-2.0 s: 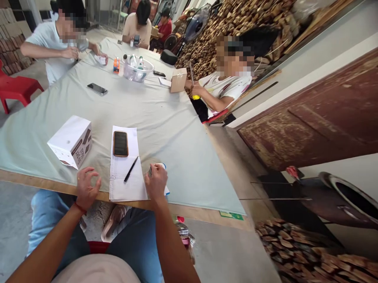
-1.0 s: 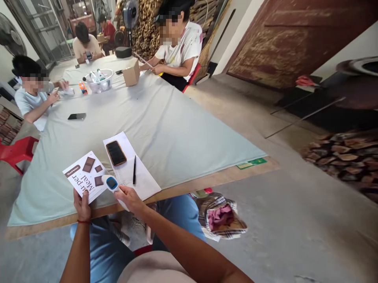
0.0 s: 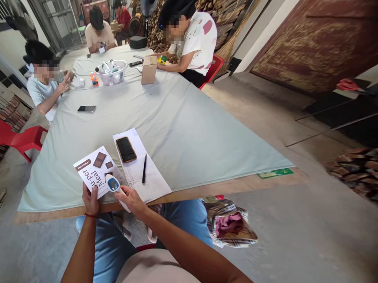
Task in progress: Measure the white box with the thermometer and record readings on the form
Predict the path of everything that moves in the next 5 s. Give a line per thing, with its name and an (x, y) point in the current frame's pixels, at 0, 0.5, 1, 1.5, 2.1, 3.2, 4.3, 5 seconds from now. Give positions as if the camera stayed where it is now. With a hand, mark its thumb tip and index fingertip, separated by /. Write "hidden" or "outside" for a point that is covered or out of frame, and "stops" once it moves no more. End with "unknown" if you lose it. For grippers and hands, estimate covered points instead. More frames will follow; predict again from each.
white Su-per Meal box: (97, 171) (97, 171) (84, 163) (90, 168) stops
white and blue infrared thermometer: (113, 185) (136, 172) (162, 161) (174, 160) (177, 169) stops
black pen: (144, 168) (144, 168) (144, 168) (144, 168) (145, 173) (148, 191) (147, 192) (145, 193)
left hand: (95, 186)/(90, 178) (94, 185)/(89, 178) (89, 177)/(68, 175) (103, 190)/(89, 185) (138, 199)/(138, 192) stops
right hand: (114, 194)/(114, 194) (137, 182)/(134, 175) (162, 170)/(164, 164) (168, 165)/(171, 157) (150, 167)/(148, 168) (141, 190)/(140, 192) stops

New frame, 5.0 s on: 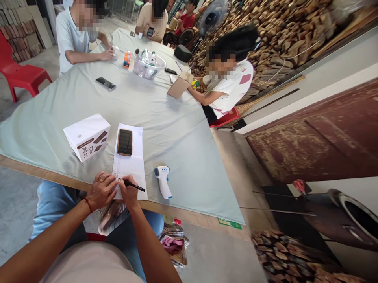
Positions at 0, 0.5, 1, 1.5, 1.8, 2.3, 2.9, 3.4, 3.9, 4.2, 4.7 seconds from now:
white Su-per Meal box: (87, 136) (87, 136) (84, 134) (95, 141) (96, 142) (96, 141) (96, 141) (95, 142) (90, 135) (87, 131) (87, 131)
white and blue infrared thermometer: (162, 179) (162, 179) (160, 171) (121, 168) (114, 162) (114, 161) (114, 162) (137, 167) (170, 175) (163, 168) (166, 175)
black pen: (133, 185) (134, 171) (143, 166) stops
left hand: (115, 189)/(120, 183) (103, 177)/(100, 176) (84, 153)/(71, 144) (89, 156)/(85, 149) (89, 156)/(85, 150) (89, 157)/(85, 149) (90, 158)/(85, 149) (90, 161)/(80, 151) unknown
right hand: (122, 180)/(121, 183) (142, 167)/(137, 159) (157, 179)/(163, 174) (113, 175)/(111, 179) (107, 169)/(107, 174) (106, 169)/(107, 172) (106, 170)/(107, 173) (127, 174)/(124, 173) (157, 178)/(153, 179) (155, 174)/(157, 171) (151, 170)/(151, 164)

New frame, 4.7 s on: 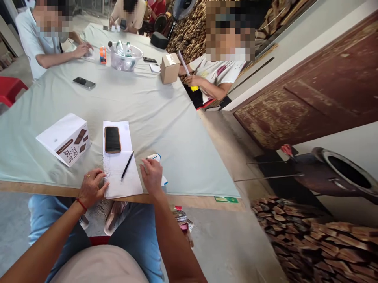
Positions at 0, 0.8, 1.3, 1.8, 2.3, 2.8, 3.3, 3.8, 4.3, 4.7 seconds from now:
black pen: (127, 165) (128, 177) (129, 180) (128, 181) stops
right hand: (142, 164)/(142, 159) (122, 174)/(118, 172) (118, 178)/(119, 180) stops

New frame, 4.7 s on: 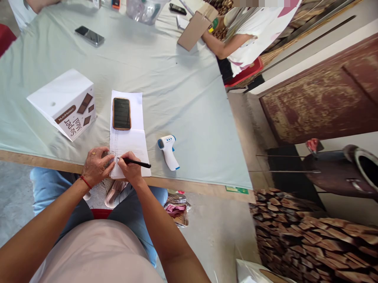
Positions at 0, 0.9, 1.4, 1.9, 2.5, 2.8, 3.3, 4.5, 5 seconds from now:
white Su-per Meal box: (63, 103) (63, 103) (63, 103) (64, 105) (64, 106) (64, 105) (65, 105) (87, 102) (87, 102)
black pen: (135, 163) (141, 160) (156, 162) (138, 161) (136, 162) (138, 161) (137, 161) (143, 149) (140, 150)
left hand: (113, 161)/(114, 158) (113, 161)/(113, 157) (84, 146)/(68, 142) (79, 135)/(56, 122) stops
right hand: (121, 159)/(122, 162) (126, 156)/(126, 158) (145, 151)/(143, 150) (125, 157)/(124, 159) (122, 158)/(122, 161) (123, 158)/(123, 161) (124, 158)/(123, 161) (148, 145)/(146, 139) (148, 146)/(146, 140)

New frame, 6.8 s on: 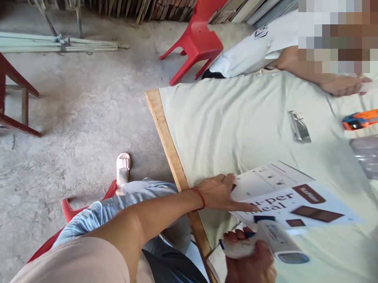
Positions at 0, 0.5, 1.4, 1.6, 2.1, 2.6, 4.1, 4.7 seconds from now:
white Su-per Meal box: (289, 198) (289, 198) (343, 182) outside stops
white and blue infrared thermometer: (269, 242) (272, 240) outside outside stops
black pen: (269, 266) (269, 266) (269, 266) (264, 257) outside outside stops
left hand: (258, 214)/(238, 181) (261, 208)/(243, 177) (265, 189)/(279, 153) (257, 242)/(287, 245) (239, 266)/(253, 257) (242, 266)/(255, 258) (240, 265)/(251, 257) (240, 265)/(252, 257)
right hand: (252, 237)/(253, 231) (257, 233)/(246, 225) outside (286, 267)/(275, 251) outside/(300, 280) (265, 260)/(256, 256) (265, 262)/(256, 258) (267, 263)/(258, 259)

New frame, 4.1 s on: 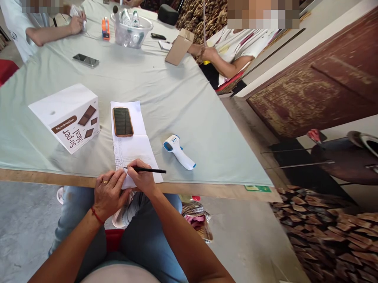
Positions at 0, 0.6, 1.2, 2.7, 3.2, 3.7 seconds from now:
white and blue infrared thermometer: (178, 151) (178, 151) (178, 151) (178, 151) (172, 142) (180, 140)
black pen: (147, 170) (147, 169) (147, 169) (164, 171) (146, 151) (146, 151)
right hand: (130, 167)/(129, 170) (131, 167)/(130, 169) (131, 167)/(130, 169) (149, 158)/(146, 154) (168, 149)/(174, 138) (167, 151)/(165, 152)

